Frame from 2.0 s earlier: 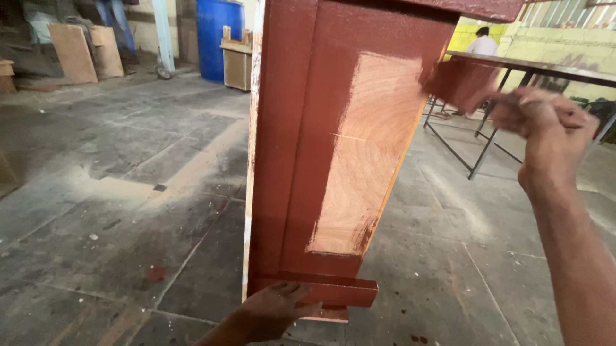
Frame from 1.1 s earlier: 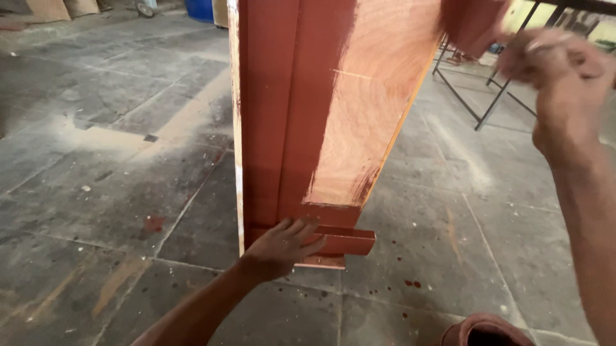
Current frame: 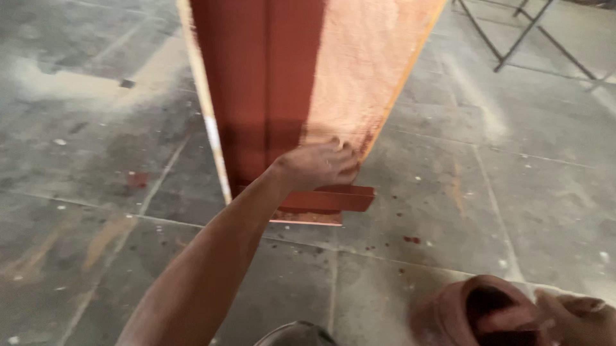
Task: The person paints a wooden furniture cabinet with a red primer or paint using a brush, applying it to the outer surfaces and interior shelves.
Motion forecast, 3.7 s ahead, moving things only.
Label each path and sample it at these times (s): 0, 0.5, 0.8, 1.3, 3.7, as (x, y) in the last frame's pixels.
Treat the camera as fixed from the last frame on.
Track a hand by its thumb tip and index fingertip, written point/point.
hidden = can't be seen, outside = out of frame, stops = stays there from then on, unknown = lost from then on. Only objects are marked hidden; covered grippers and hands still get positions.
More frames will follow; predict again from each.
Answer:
wide paintbrush with red-stained bristles: (525, 317) (510, 311) (494, 326) outside (361, 78)
left hand: (325, 170)/(350, 167) (284, 129)/(326, 107) (313, 126)/(348, 94) (301, 121)/(328, 86) (279, 113)/(312, 86)
right hand: (530, 287)/(533, 304) (521, 295)/(535, 304) (491, 311)/(505, 317) outside (381, 104)/(382, 105)

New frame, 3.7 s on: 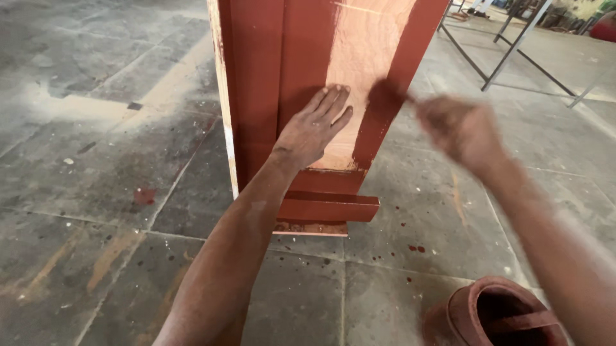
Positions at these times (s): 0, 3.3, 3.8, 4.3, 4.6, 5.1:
wide paintbrush with red-stained bristles: (402, 97) (358, 107) outside (366, 18) (371, 45) (344, 142)
left hand: (317, 130)/(349, 105) (300, 120)/(322, 90) (297, 119)/(316, 91) (297, 119)/(315, 97) (295, 118)/(313, 91) (291, 117)/(313, 93)
right hand: (422, 121)/(423, 122) (366, 105)/(367, 125) outside (390, 34)/(376, 41) (366, 102)/(364, 72) (355, 159)/(350, 157)

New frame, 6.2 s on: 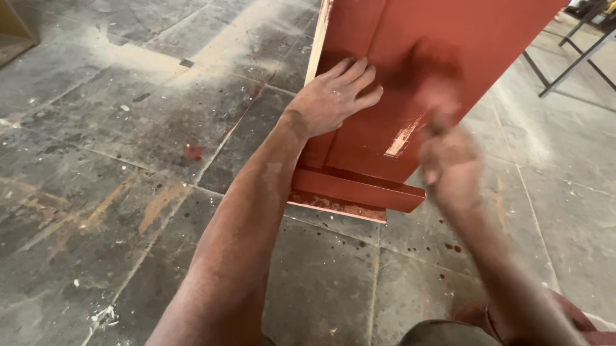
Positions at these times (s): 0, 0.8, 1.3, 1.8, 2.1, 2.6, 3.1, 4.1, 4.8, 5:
wide paintbrush with red-stained bristles: (439, 104) (389, 173) (502, 78) (387, 189) (437, 127) (408, 148) outside (438, 177) (408, 174) (398, 169)
left hand: (346, 106)/(379, 87) (353, 110)/(393, 90) (347, 114)/(385, 99) (358, 114)/(396, 102) (356, 118)/(397, 105) (362, 114)/(402, 100) (369, 110)/(408, 90) (380, 121)/(410, 117) (397, 137)/(426, 111) (401, 136)/(427, 105)
right hand: (424, 157)/(423, 156) (386, 192)/(382, 184) (471, 134)/(466, 131) (397, 203)/(392, 195) (435, 164)/(425, 157) (413, 156)/(412, 152) outside (408, 157)/(406, 155) (380, 138)/(390, 152) (386, 134)/(381, 138)

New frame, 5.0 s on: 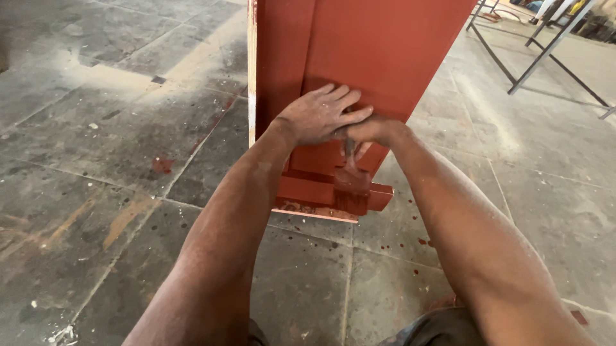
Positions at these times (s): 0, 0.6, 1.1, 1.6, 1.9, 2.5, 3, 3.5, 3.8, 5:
left hand: (349, 139)/(369, 109) (342, 126)/(365, 105) (335, 129)/(353, 110) (335, 130)/(348, 116) (336, 130)/(350, 117) (335, 135)/(347, 122) (333, 132)/(345, 124) (332, 131)/(345, 124) (334, 131)/(346, 121) (353, 137)/(361, 116)
right hand: (336, 139)/(334, 144) (348, 139)/(342, 135) (332, 136)/(346, 147) (329, 138)/(348, 153) (332, 140)/(350, 154) (330, 144)/(345, 150) (331, 145)/(351, 153) (328, 144)/(346, 148) (331, 141)/(348, 150) (353, 151)/(361, 160)

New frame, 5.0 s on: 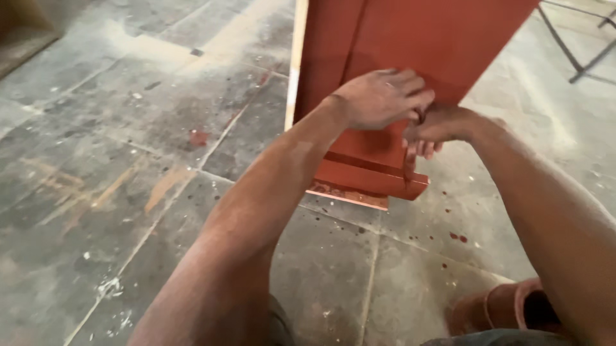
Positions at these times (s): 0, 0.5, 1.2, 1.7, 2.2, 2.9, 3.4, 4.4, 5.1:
wide paintbrush with red-stained bristles: (411, 159) (585, 239) outside outside (596, 256) outside outside hidden hidden
left hand: (412, 120)/(423, 97) (416, 142)/(432, 113) (399, 158)/(411, 144) (398, 149)/(410, 134) (396, 44)/(413, 12) (268, 25)/outside (279, 74)/(289, 43) (286, 76)/(294, 49) (276, 79)/(291, 52)
right hand: (406, 136)/(412, 146) outside outside outside outside outside outside unknown

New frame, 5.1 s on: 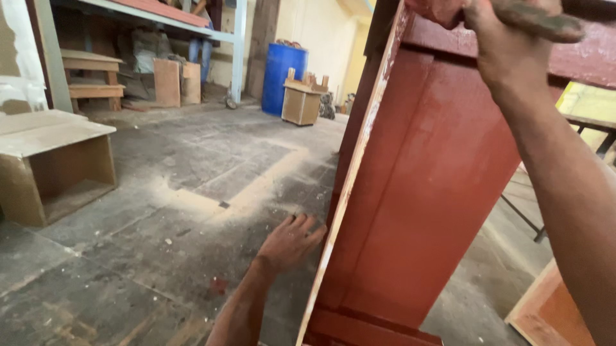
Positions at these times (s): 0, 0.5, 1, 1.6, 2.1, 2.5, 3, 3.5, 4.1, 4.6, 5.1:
wide paintbrush with red-stained bristles: (467, 10) (405, 179) (388, 206) (424, 158) (384, 220) (374, 200) (389, 209) (335, 321) (322, 341) (335, 311) (330, 309)
left hand: (308, 243)/(320, 223) (310, 235)/(315, 217) (305, 243)/(312, 224) (297, 246)/(305, 227) (299, 246)/(305, 227) (299, 247)/(309, 229) (296, 250)/(305, 232) (285, 259)/(291, 245) (285, 268)/(279, 265) (280, 254)/(277, 246) (268, 259)/(262, 256)
right hand: outside/(471, 9) (396, 182)/(396, 167) (379, 212)/(385, 219) (404, 171)/(403, 181) (393, 228)/(392, 220) (388, 216)/(380, 216) (388, 225)/(390, 226) (339, 324)/(336, 330) outside/(320, 344) (333, 325)/(334, 323) (325, 316)/(325, 307)

